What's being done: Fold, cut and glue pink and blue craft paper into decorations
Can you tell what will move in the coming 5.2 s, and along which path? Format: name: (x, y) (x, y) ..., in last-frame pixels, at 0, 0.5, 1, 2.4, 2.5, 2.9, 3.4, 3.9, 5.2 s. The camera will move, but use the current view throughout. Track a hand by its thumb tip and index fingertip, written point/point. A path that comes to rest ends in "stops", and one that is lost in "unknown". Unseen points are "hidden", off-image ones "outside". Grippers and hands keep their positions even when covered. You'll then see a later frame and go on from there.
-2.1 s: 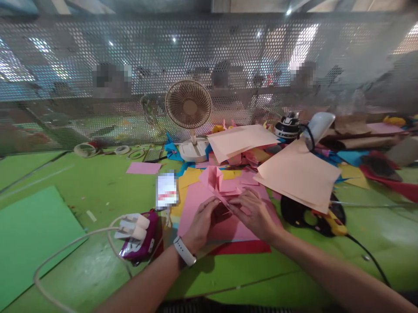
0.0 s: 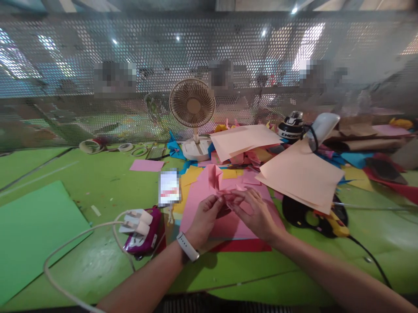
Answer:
left hand: (226, 197)/(230, 198) (220, 195)/(224, 198) (222, 196)/(226, 196) (221, 197)/(225, 198) (221, 197)/(225, 197) (223, 196)/(223, 198) (223, 196)/(224, 200) (222, 195)/(221, 197) (230, 204)/(227, 202)
right hand: (234, 205)/(231, 194) (241, 194)/(246, 190) (232, 203)/(235, 207) (232, 203)/(234, 205) (232, 202)/(233, 205) (232, 201)/(233, 207) (228, 207)/(225, 215) (234, 198)/(236, 207) (236, 200)/(238, 212)

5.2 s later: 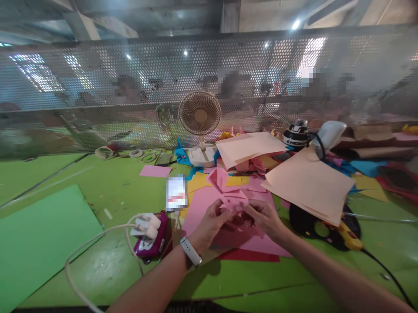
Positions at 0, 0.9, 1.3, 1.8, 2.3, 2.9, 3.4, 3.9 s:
folded pink paper decoration: (227, 191) (239, 191) (238, 190) (251, 205) (253, 208) (254, 205) (252, 203) (226, 176)
left hand: (236, 210)/(233, 208) (231, 205)/(228, 216) (227, 202)/(228, 210) (236, 210)/(238, 217) (238, 212)/(240, 220) (246, 227)/(238, 224) (239, 213)/(234, 220) (219, 195)/(219, 200)
right hand: (242, 206)/(244, 218) (246, 205)/(248, 213) (242, 209)/(244, 215) (244, 206)/(247, 213) (244, 207)/(245, 213) (249, 199)/(249, 201) (245, 199)/(244, 203) (281, 203)/(275, 186)

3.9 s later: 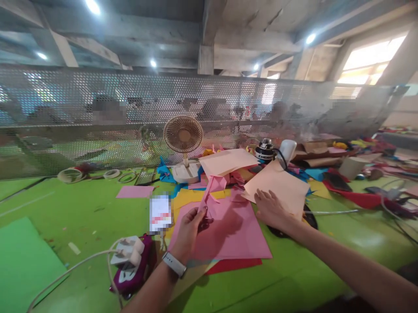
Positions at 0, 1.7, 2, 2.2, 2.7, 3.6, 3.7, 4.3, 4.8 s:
folded pink paper decoration: (212, 190) (203, 191) (204, 190) (205, 191) (202, 194) (217, 204) (218, 206) stops
bunch of peach paper sheets: (278, 188) hidden hidden (229, 167) (227, 163) (232, 168) stops
left hand: (207, 209)/(207, 214) (205, 208)/(204, 219) (206, 208)/(206, 218) (206, 208)/(206, 218) (205, 208)/(204, 217) (205, 214)/(204, 204) (205, 215)/(206, 205) (207, 211)/(205, 204) (207, 210)/(207, 211)

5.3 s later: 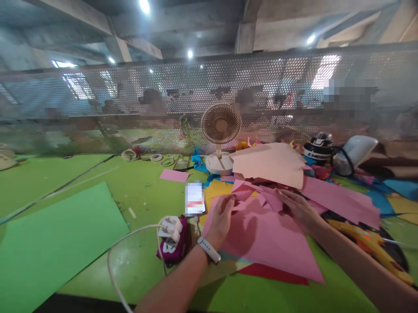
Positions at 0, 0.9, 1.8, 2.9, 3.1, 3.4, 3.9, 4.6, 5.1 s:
folded pink paper decoration: (258, 195) (208, 165) (205, 169) stops
large pink paper sheet: (261, 233) (261, 233) (257, 224) (324, 255) (297, 250) (264, 229) (270, 238) (275, 231) (275, 233)
left hand: (235, 200)/(236, 199) (251, 215)/(251, 218) (273, 266)/(267, 224) (262, 236)/(286, 224) (249, 236)/(273, 233) (247, 248)/(265, 235) (264, 274)/(277, 274) (253, 233)/(237, 244) (260, 247)/(243, 253)
right hand: (278, 193)/(275, 198) (215, 165)/(214, 167) (283, 265)/(270, 236) (372, 261)/(349, 244) (364, 284)/(337, 272) (308, 271)/(290, 264) (266, 220)/(259, 204) (309, 236)/(295, 237) (318, 240)/(295, 218)

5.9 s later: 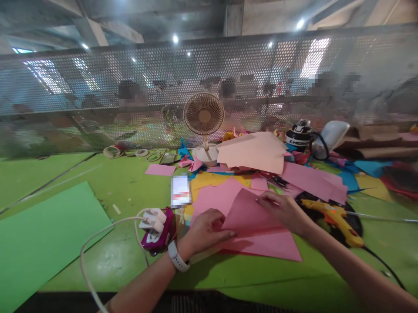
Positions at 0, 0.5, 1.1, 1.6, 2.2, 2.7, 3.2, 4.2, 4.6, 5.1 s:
large pink paper sheet: (248, 212) (243, 209) (243, 208) (242, 206) (241, 205) (241, 203) (241, 203) (239, 204) (238, 202) (239, 205)
left hand: (236, 233)/(225, 230) (229, 216)/(226, 208) (231, 223)/(236, 212) (235, 235)/(240, 217) (235, 234)/(237, 215) (236, 235)/(238, 213) (235, 239)/(237, 214) (234, 240)/(234, 215) (234, 241)/(235, 215) (236, 250)/(235, 216)
right hand: (259, 200)/(259, 206) (262, 201)/(261, 203) (249, 246)/(244, 220) (250, 237)/(244, 214) (252, 248)/(246, 221) (253, 247)/(247, 218) (253, 243)/(249, 216) (252, 243)/(247, 217) (253, 242)/(247, 217) (253, 246)/(248, 218)

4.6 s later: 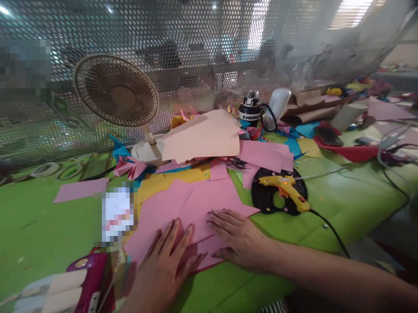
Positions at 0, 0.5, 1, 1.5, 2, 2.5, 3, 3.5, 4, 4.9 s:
large pink paper sheet: (195, 210) (197, 214) (197, 222) (196, 226) (194, 229) stops
left hand: (196, 262)/(194, 228) (199, 274)/(193, 230) (208, 302)/(199, 236) outside/(198, 244) outside/(198, 247) outside/(194, 250) outside/(159, 280) (190, 260)/(188, 258) (200, 264)/(187, 266) (176, 274)/(159, 292)
right hand: (216, 258)/(207, 225) (218, 261)/(208, 227) (221, 278)/(206, 237) (251, 261)/(240, 223) (229, 269)/(220, 235) (231, 295)/(218, 237) (245, 283)/(234, 230) (200, 255)/(210, 247) (219, 253)/(235, 244) (218, 252)/(226, 236)

